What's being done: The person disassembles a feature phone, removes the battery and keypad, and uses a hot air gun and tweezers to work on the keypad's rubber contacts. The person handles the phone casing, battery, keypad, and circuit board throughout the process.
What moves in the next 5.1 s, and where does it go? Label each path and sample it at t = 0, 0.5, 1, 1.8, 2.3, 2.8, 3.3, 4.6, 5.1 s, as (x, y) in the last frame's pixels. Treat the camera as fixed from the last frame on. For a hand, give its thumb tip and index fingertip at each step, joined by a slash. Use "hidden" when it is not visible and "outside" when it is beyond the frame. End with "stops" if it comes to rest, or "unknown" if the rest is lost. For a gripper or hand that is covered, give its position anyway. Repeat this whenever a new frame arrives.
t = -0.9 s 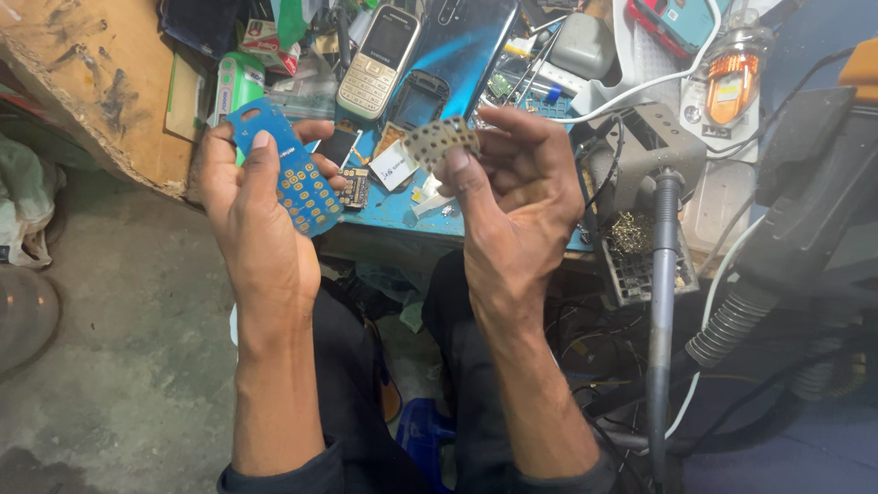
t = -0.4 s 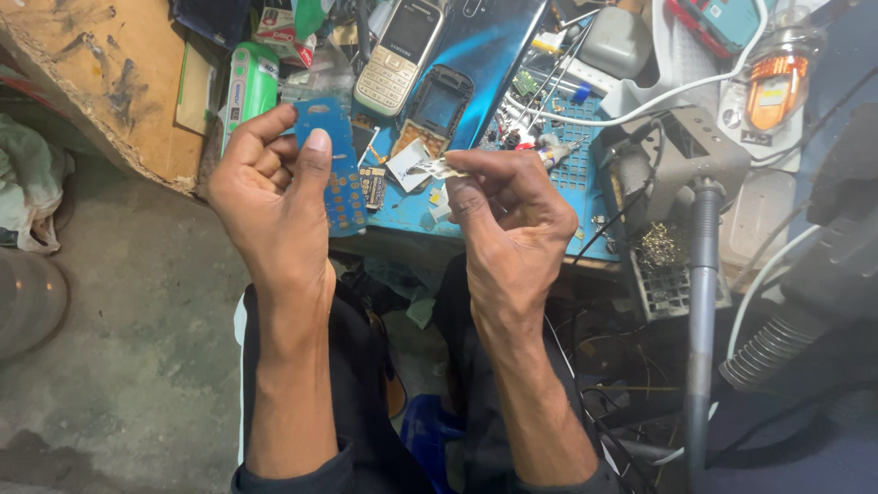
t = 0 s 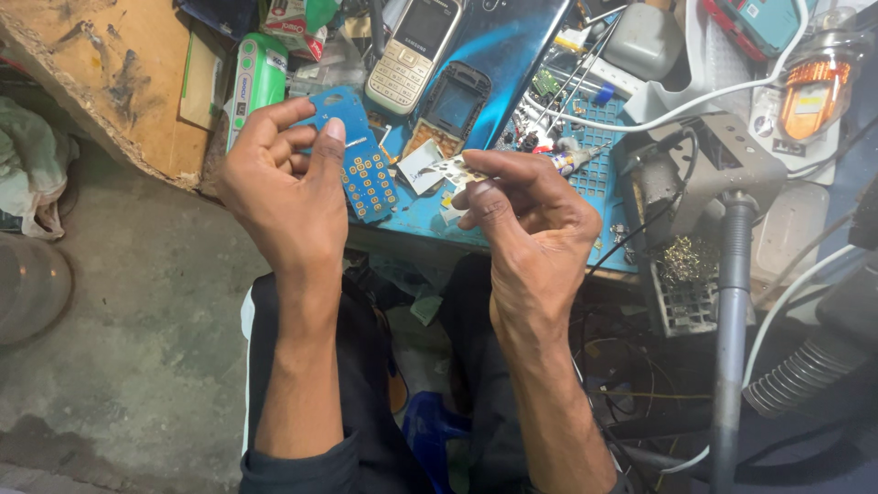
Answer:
white dotted keypad contact sheet: (460, 172) (464, 175) (437, 178) (392, 201) (408, 189) (404, 184) (403, 185) (365, 209) (412, 238)
metal tweezers: (572, 80) (572, 80) (572, 80) (572, 80) (572, 80) (572, 80) (572, 80) (363, 128) (455, 234)
flux syringe: (569, 159) (569, 159) (569, 159) (525, 178) (500, 189) (495, 201) (498, 200) (590, 154) (590, 154)
left hand: (340, 122)/(311, 104) (340, 132)/(313, 113) (343, 130)/(358, 118) (406, 196)/(393, 184) (411, 183)/(402, 172) (423, 180)/(422, 165) (429, 173)/(439, 150) (367, 161)/(389, 187) (459, 237)/(462, 235)
right hand: (474, 183)/(476, 160) (479, 187)/(478, 155) (485, 177)/(463, 156) (494, 172)/(496, 158) (544, 171)/(561, 118) (544, 143)/(552, 107) (546, 140)/(551, 102) (455, 225)/(453, 205) (457, 195)/(448, 179)

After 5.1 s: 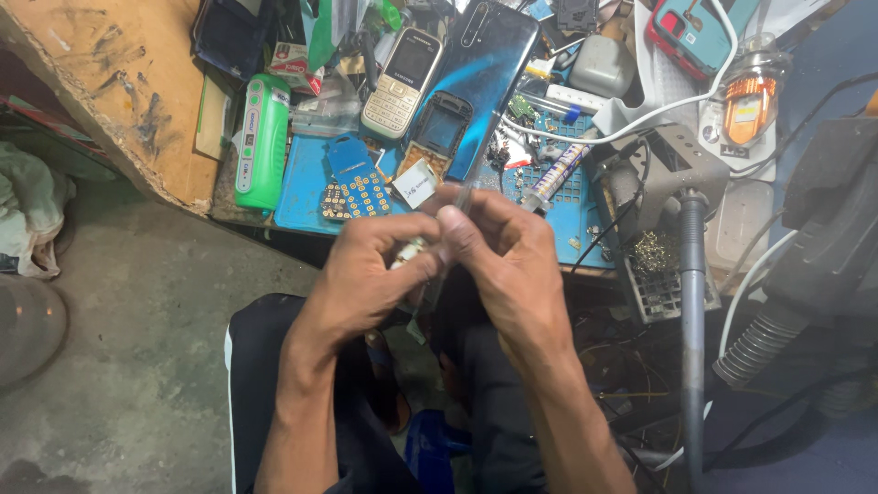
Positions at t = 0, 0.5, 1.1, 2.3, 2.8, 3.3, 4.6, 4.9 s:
white dotted keypad contact sheet: (407, 252) (364, 226) (353, 220) (411, 216) (394, 212) (375, 203) (379, 202) (387, 205)
metal tweezers: (447, 247) (582, 184) (522, 190) (479, 174) (505, 206) (536, 189) (529, 212) (528, 209)
left hand: (452, 249)/(454, 247) (408, 208)/(408, 202) (363, 185)/(383, 193) (409, 197)/(415, 155) (386, 207)/(415, 208) (365, 201)/(391, 195) (374, 199)/(403, 203) (383, 205)/(399, 180)
right hand: (448, 210)/(438, 196) (541, 174)/(516, 174) (522, 181)/(482, 190) (449, 203)/(436, 208) (500, 182)/(457, 202) (512, 181)/(471, 199) (456, 207)/(470, 202) (453, 205)/(463, 196)

